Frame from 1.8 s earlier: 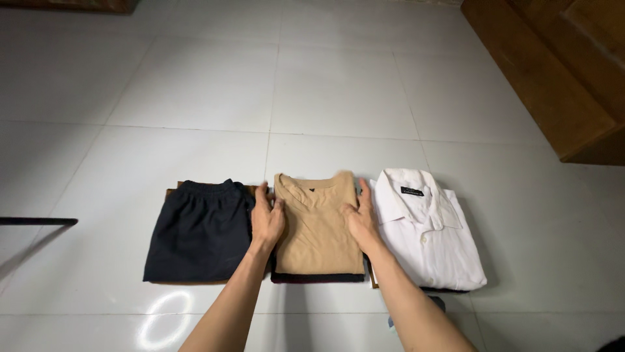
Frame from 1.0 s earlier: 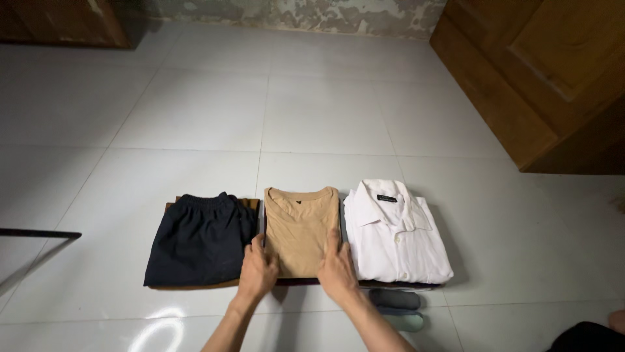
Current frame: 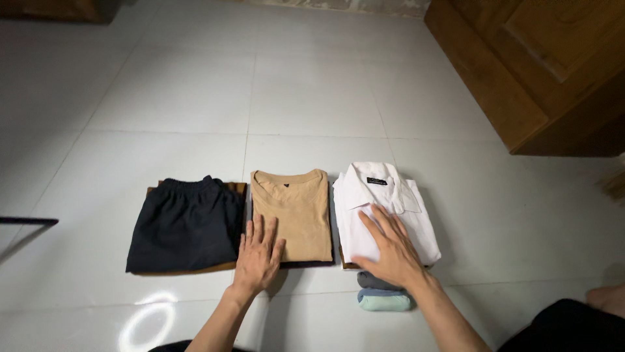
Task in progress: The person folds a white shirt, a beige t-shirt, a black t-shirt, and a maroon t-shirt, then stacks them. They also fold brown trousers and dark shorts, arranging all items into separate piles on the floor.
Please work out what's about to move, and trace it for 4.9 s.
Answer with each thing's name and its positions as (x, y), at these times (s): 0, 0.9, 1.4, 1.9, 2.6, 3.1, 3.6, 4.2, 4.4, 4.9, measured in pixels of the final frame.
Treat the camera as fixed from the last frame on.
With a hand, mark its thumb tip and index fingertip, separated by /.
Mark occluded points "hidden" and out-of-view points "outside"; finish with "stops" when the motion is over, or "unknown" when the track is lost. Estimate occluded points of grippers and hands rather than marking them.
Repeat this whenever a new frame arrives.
rolled dark gray cloth: (376, 282) (376, 282) (376, 282) (376, 282) (376, 282) (376, 282) (364, 278) (307, 227) (298, 233) (297, 237)
rolled mint green and blue cloth: (385, 300) (385, 300) (385, 300) (385, 300) (385, 300) (385, 300) (359, 275) (322, 240) (313, 240) (319, 237)
left hand: (281, 241)/(272, 218) (281, 239)/(271, 218) (301, 248)/(291, 218) (377, 239)/(372, 213) (285, 250)/(269, 215) (287, 258)/(278, 227) (287, 249)/(277, 224) (300, 236)/(315, 237) (297, 240)/(305, 233) (295, 236)/(294, 234)
right hand: (356, 258)/(362, 212) (355, 268)/(359, 222) (360, 267)/(359, 223) (380, 233)/(385, 205) (364, 247)/(370, 220) (371, 320)/(377, 276) (354, 263)/(353, 245) (312, 245)/(310, 228) (300, 239)/(301, 248) (307, 236)/(307, 237)

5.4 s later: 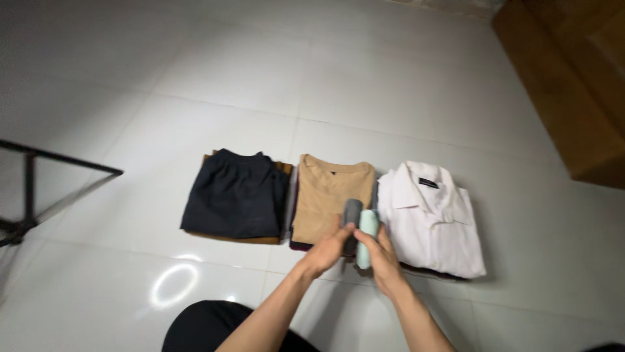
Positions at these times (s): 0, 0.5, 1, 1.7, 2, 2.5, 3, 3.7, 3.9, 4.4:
rolled dark gray cloth: (351, 224) (339, 222) (324, 212) (289, 189) (287, 190) (287, 192) (284, 196) hidden hidden hidden
rolled mint green and blue cloth: (366, 238) (366, 243) (366, 234) (362, 214) (340, 197) (322, 190) (300, 192) (285, 192) stops
left hand: (350, 225)/(351, 216) (339, 235)/(337, 217) (325, 221)/(321, 209) (292, 195)/(278, 183) (295, 203)/(274, 182) (291, 207)/(282, 212) (266, 200)/(266, 199) (275, 200)/(276, 190) (280, 207)/(277, 191) (283, 206)/(278, 188)
right hand: (358, 232)/(362, 217) (362, 251)/(367, 224) (357, 240)/(378, 219) (357, 214)/(366, 201) (338, 198)/(343, 184) (320, 191)/(327, 187) (298, 192)/(314, 182) (282, 196)/(293, 183) (283, 197)/(294, 186) (284, 195)/(296, 180)

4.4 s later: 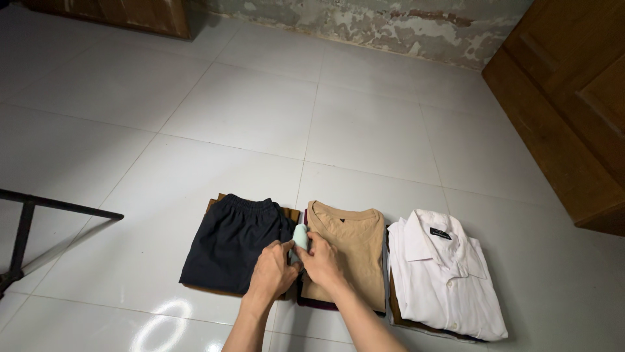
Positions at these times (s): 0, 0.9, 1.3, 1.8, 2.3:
left hand: (297, 263)/(292, 241) (312, 262)/(309, 230) (299, 261)/(308, 229) (315, 266)/(318, 224) (318, 277)/(320, 250)
right hand: (297, 247)/(309, 231) (337, 306)/(323, 265) (342, 306)/(333, 267) (332, 273)/(339, 237) (332, 263)/(335, 238)

